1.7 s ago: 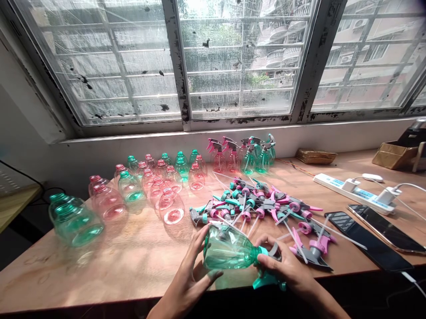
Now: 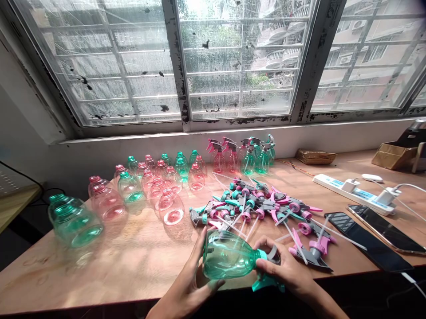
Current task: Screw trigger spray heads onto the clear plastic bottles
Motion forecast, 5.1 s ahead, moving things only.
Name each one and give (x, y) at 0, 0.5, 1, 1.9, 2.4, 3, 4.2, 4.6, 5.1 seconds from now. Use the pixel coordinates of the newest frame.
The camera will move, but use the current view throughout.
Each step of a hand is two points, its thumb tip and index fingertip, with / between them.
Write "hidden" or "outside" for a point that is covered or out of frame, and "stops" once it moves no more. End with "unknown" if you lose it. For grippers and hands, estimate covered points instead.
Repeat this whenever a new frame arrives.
left hand: (220, 279)/(206, 227) (222, 285)/(205, 227) (217, 276)/(206, 228) (219, 288)/(205, 231) (216, 271)/(206, 228) (218, 276)/(207, 227) (221, 277)/(208, 227) (222, 283)/(205, 226) (218, 272)/(209, 227)

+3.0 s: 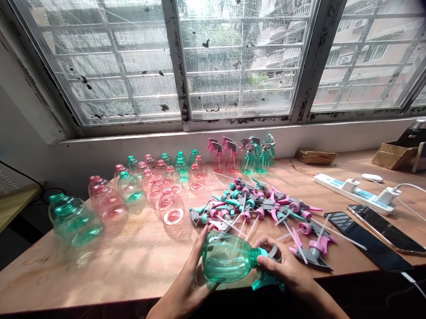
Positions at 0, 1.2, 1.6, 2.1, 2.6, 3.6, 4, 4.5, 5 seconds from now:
left hand: (218, 276)/(207, 227) (221, 277)/(208, 226) (222, 282)/(205, 225) (217, 271)/(209, 227) (222, 276)/(208, 225) (215, 267)/(209, 228) (221, 280)/(206, 227) (220, 274)/(207, 227) (222, 277)/(209, 227)

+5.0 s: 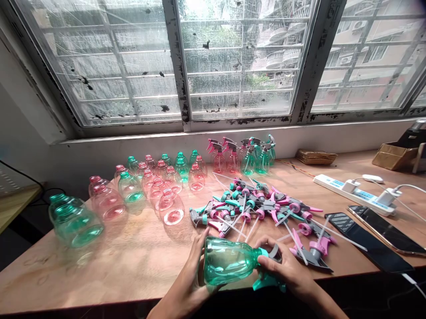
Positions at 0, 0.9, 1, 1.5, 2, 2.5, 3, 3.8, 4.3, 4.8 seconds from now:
left hand: (222, 278)/(209, 227) (219, 278)/(208, 228) (218, 276)/(208, 229) (223, 291)/(206, 228) (222, 284)/(204, 227) (221, 287)/(206, 227) (220, 286)/(205, 228) (217, 280)/(205, 228) (216, 274)/(210, 230) (219, 288)/(206, 229)

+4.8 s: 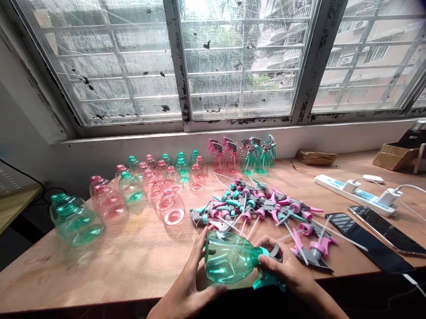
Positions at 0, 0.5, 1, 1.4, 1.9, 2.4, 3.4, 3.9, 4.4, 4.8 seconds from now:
left hand: (220, 288)/(206, 228) (222, 286)/(206, 228) (221, 283)/(207, 228) (222, 279)/(210, 228) (222, 284)/(206, 228) (218, 274)/(209, 228) (222, 284)/(206, 227) (222, 281)/(208, 227) (221, 276)/(208, 227) (219, 276)/(208, 227)

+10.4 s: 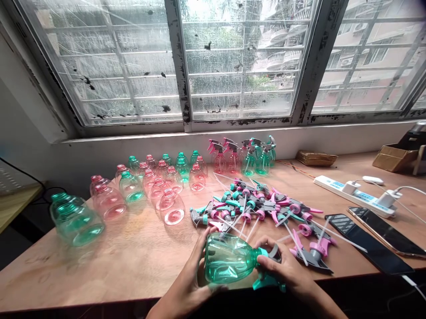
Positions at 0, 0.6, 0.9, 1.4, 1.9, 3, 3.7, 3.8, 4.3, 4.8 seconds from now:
left hand: (224, 289)/(210, 229) (223, 285)/(207, 228) (223, 288)/(209, 227) (224, 289)/(205, 226) (225, 282)/(210, 227) (222, 279)/(210, 227) (221, 275)/(211, 229) (220, 271)/(212, 228) (219, 275)/(209, 230) (224, 279)/(210, 228)

